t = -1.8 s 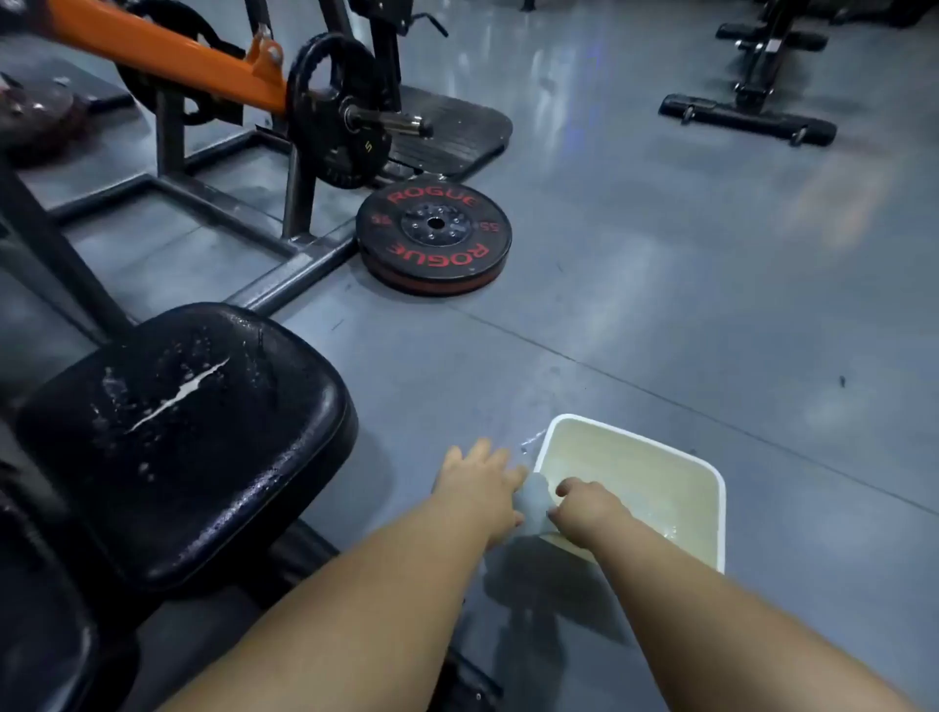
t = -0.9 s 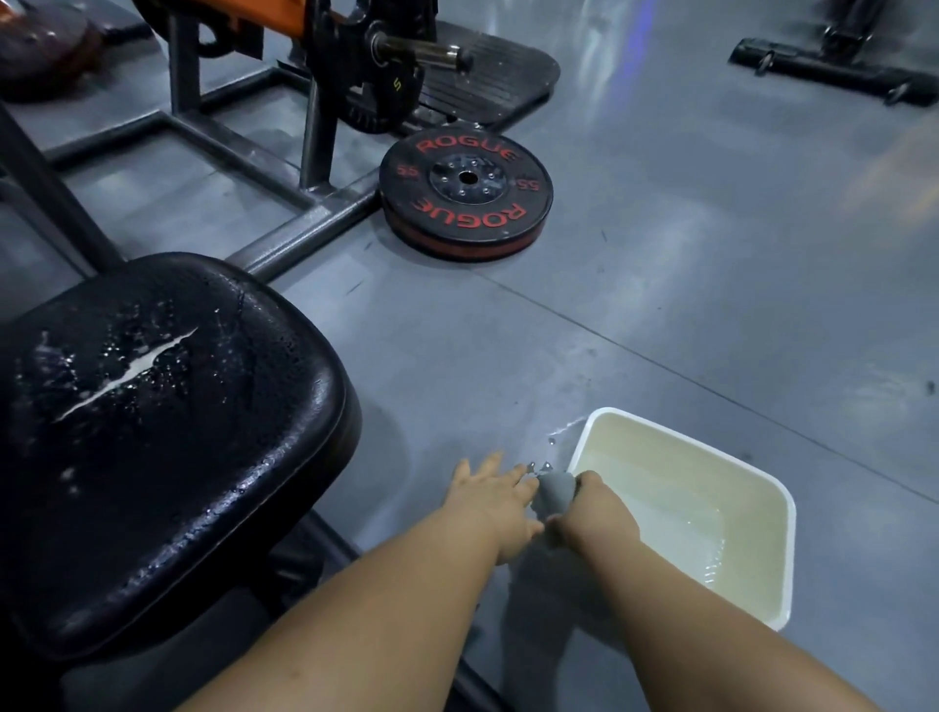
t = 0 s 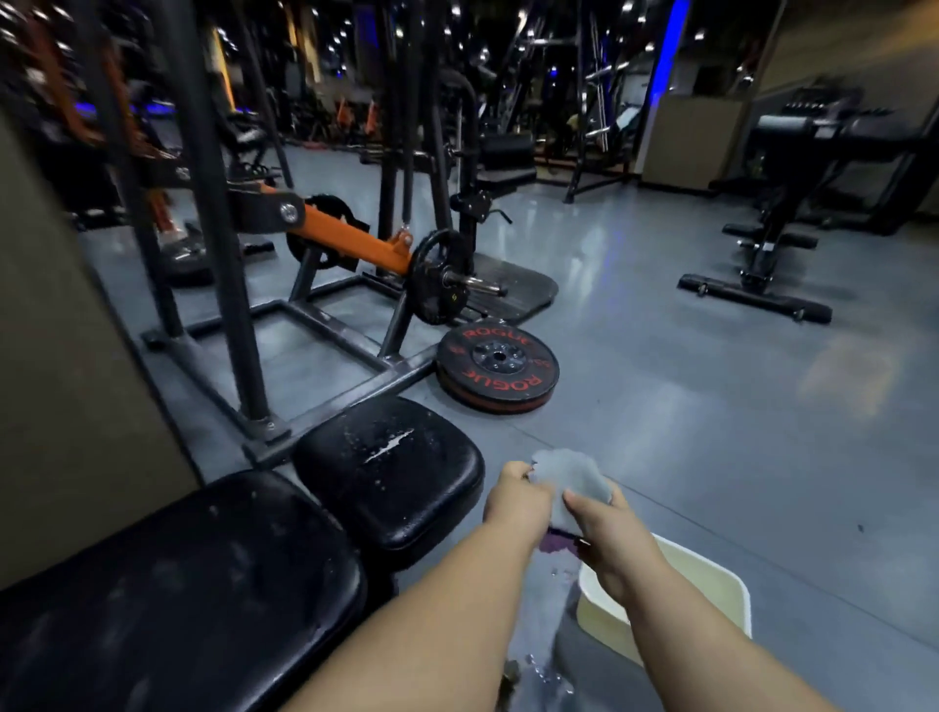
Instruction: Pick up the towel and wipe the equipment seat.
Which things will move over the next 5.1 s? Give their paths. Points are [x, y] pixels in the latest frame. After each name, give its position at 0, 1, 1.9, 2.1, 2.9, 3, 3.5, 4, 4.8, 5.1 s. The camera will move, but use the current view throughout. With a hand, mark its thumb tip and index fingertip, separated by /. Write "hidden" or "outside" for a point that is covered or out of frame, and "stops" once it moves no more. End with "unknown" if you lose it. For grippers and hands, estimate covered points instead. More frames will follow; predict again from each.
light grey-blue cloth: [566, 482] [276, 524] [364, 546] [385, 554] [352, 517] [348, 517] [354, 530] [376, 530] [398, 500] [435, 454]
purple cloth: [556, 540] [252, 602] [218, 623] [224, 640] [176, 608] stops
left hand: [547, 484]/[541, 473] [236, 600]/[239, 534] [182, 616]/[228, 562] [157, 631]/[222, 576] [300, 463]/[302, 508] [304, 466]/[310, 501] [334, 517]/[328, 495] [327, 513]/[339, 489] [352, 548]/[347, 494] [354, 547]/[351, 491]
right hand: [556, 497]/[560, 479] [286, 526]/[303, 506] [381, 543]/[375, 527] [405, 535]/[408, 533] [368, 503]/[379, 475] [359, 500]/[376, 471] [376, 501]/[394, 482] [412, 513]/[383, 524] [387, 526]/[383, 509] [428, 471]/[423, 454]

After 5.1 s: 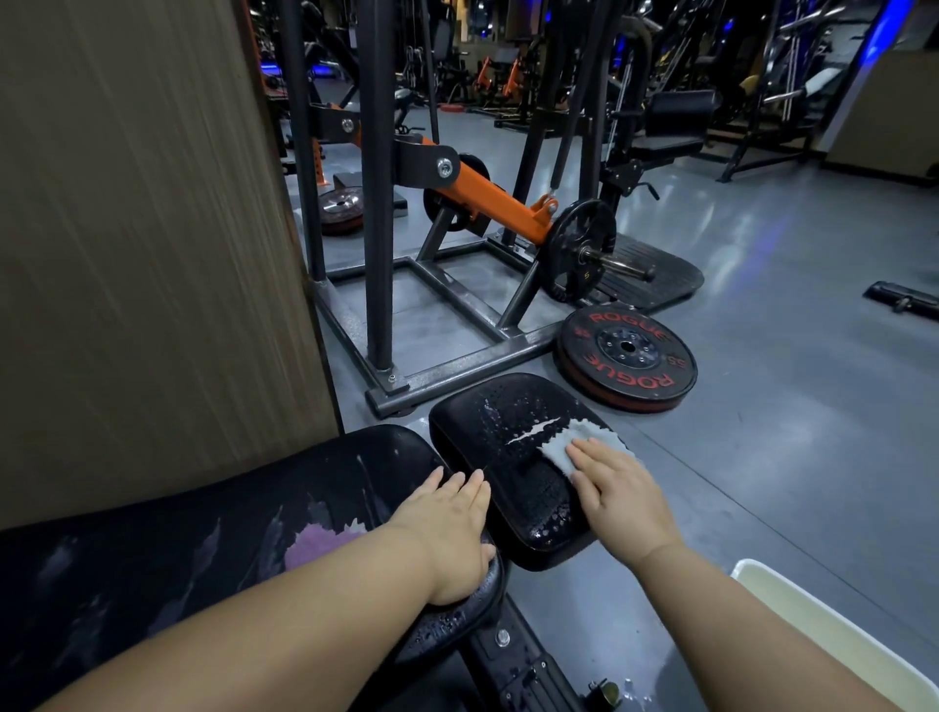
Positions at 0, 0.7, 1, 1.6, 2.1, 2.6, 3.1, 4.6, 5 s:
light grey-blue cloth: [584, 452] [583, 459] [542, 504] [527, 480] [527, 456] [518, 446] [508, 445] [491, 400] [483, 391]
left hand: [492, 538]/[489, 473] [492, 539]/[488, 476] [493, 539]/[488, 475] [493, 538]/[486, 478] [495, 538]/[491, 475] [501, 526]/[498, 461] stops
right hand: [575, 470]/[567, 449] [578, 480]/[569, 456] [538, 542]/[519, 504] [527, 507]/[506, 473] [519, 484]/[504, 454] [511, 470]/[499, 444] [500, 469]/[488, 441] [488, 410]/[476, 389] [484, 394]/[475, 374]

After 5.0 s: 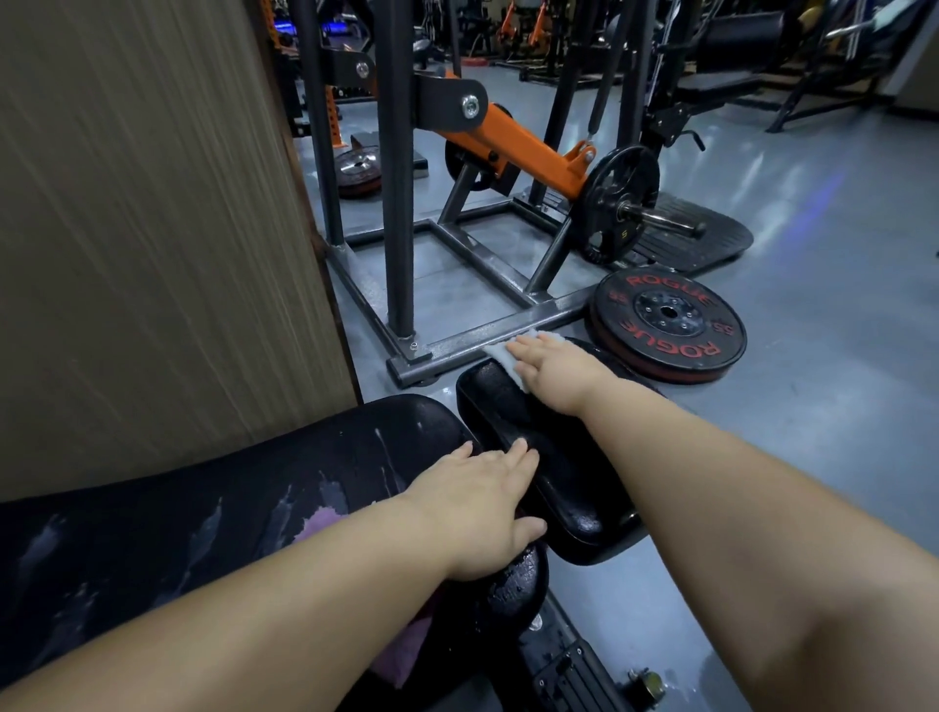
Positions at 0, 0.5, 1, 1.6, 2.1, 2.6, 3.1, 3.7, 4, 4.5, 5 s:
light grey-blue cloth: [518, 357] [613, 372] [617, 464] [614, 461] [515, 390] [528, 399] [566, 438] [576, 382] [574, 359] [616, 377] [609, 398]
left hand: [543, 514]/[541, 438] [546, 513]/[540, 439] [549, 516]/[539, 440] [608, 475]/[604, 405] [557, 413]/[539, 371] [558, 421]/[556, 382] [603, 483]/[600, 424] [605, 403]/[602, 373] [595, 370]/[596, 347] [644, 399]/[655, 381] [572, 389]/[564, 350]
right hand: [519, 359]/[507, 336] [621, 377]/[620, 351] [607, 499]/[588, 457] [678, 443]/[647, 394] [639, 417]/[624, 388] [636, 418]/[622, 386] [640, 418]/[625, 388] [649, 415]/[625, 390] [648, 412]/[645, 378] [654, 411]/[661, 373] [616, 394]/[597, 389]

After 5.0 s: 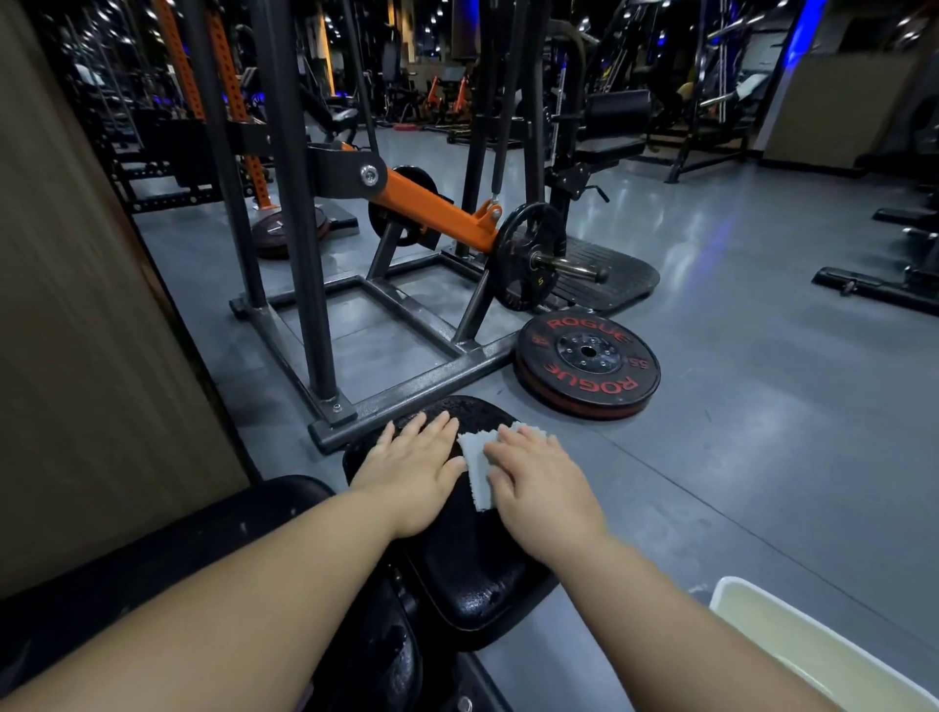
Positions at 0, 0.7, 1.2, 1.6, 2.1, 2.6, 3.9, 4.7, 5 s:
light grey-blue cloth: [493, 460] [531, 443] [534, 444] [580, 526] [590, 505] [583, 519] [584, 479] [532, 425] [530, 434]
left hand: [459, 453]/[454, 412] [460, 450]/[455, 412] [485, 459]/[462, 418] [486, 458]/[461, 416] [485, 458]/[461, 418] [484, 457]/[461, 417] stops
right hand: [496, 456]/[484, 450] [519, 437]/[537, 445] [540, 439]/[537, 451] [564, 518]/[573, 515] [580, 498]/[581, 509] [578, 509]/[564, 519] [580, 476]/[571, 477] [528, 430]/[536, 445] [528, 460]/[535, 441]

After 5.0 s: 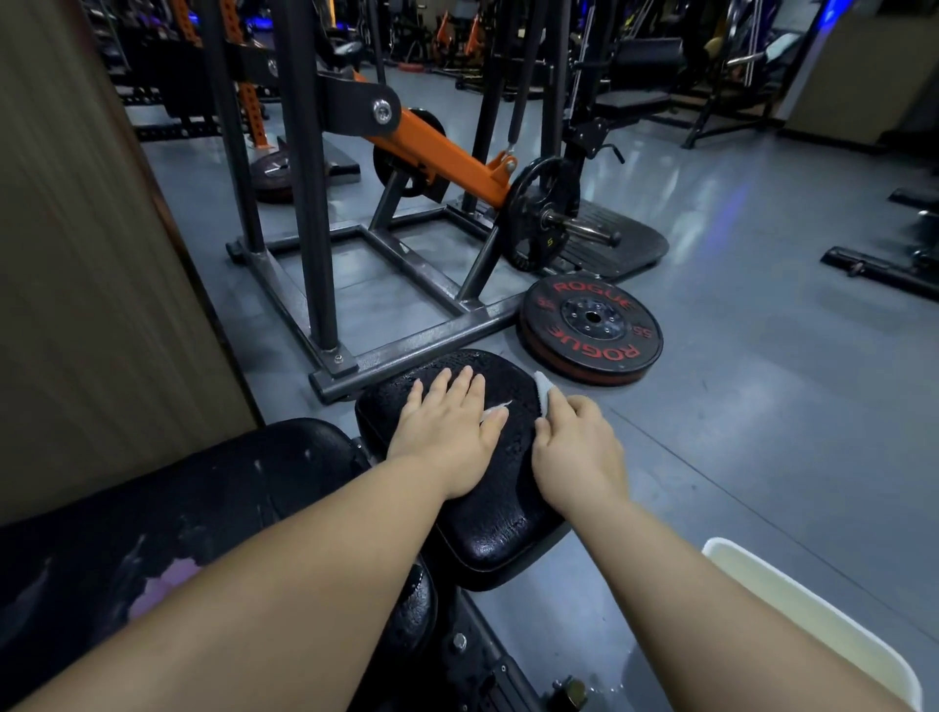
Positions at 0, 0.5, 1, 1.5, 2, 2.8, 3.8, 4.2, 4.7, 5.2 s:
light grey-blue cloth: [544, 391] [535, 397] [509, 367] [550, 388] [449, 353] [374, 389] [376, 411] [381, 423] [383, 430] [418, 480]
left hand: [498, 403]/[478, 367] [532, 411]/[552, 376] [503, 359]/[513, 352] [545, 370]/[542, 378] [434, 353]/[434, 367] [367, 378]/[360, 392] [451, 435]/[384, 398] [480, 430]/[396, 406] [472, 405]/[392, 413] [507, 465]/[431, 464]
right hand: [542, 416]/[548, 397] [550, 417]/[558, 392] [571, 428]/[564, 420] [568, 420]/[564, 418] [568, 421]/[570, 403] stops

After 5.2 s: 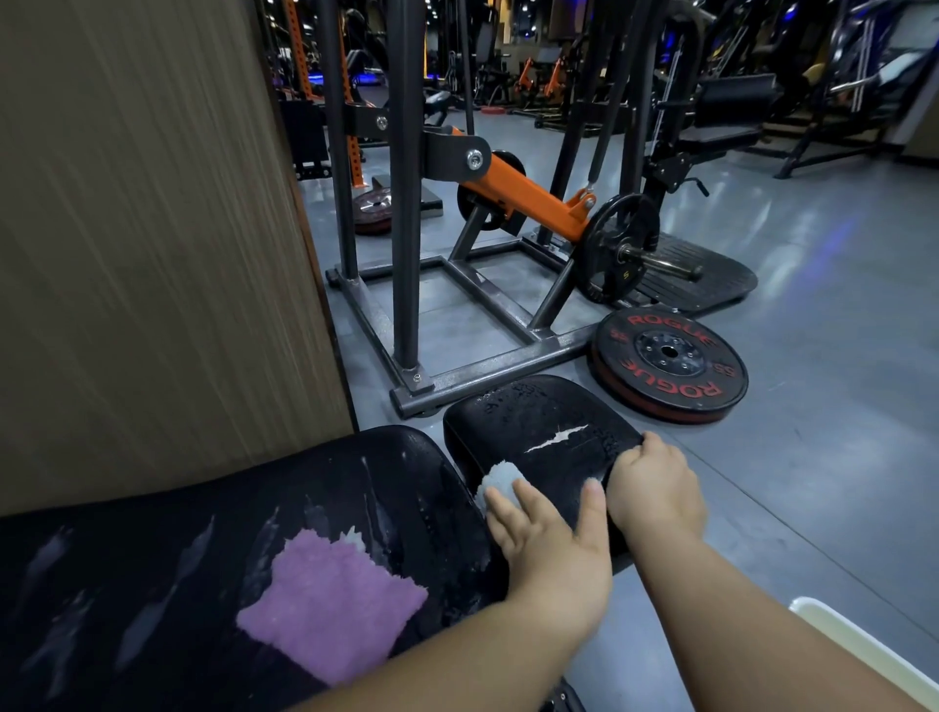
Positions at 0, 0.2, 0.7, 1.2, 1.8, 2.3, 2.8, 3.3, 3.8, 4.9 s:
light grey-blue cloth: [500, 487] [487, 463] [500, 488] [519, 510] [516, 503] [520, 503] [565, 509] [577, 468] [582, 484] [580, 447]
left hand: [584, 481]/[511, 475] [562, 449]/[493, 452] [577, 474]/[514, 470] [596, 522]/[528, 492] [597, 546]/[536, 492] [609, 534]/[555, 486] [535, 437]/[545, 431] [556, 486]/[529, 436] [560, 498]/[532, 442] [558, 495]/[530, 438]
right hand: [647, 449]/[645, 439] [648, 449]/[648, 436] [650, 452]/[643, 444] [650, 452]/[644, 444] [649, 450]/[644, 444] [651, 449]/[643, 447] [643, 437]/[648, 408] [577, 470]/[561, 434] [578, 502]/[575, 466] [575, 447]/[585, 412]

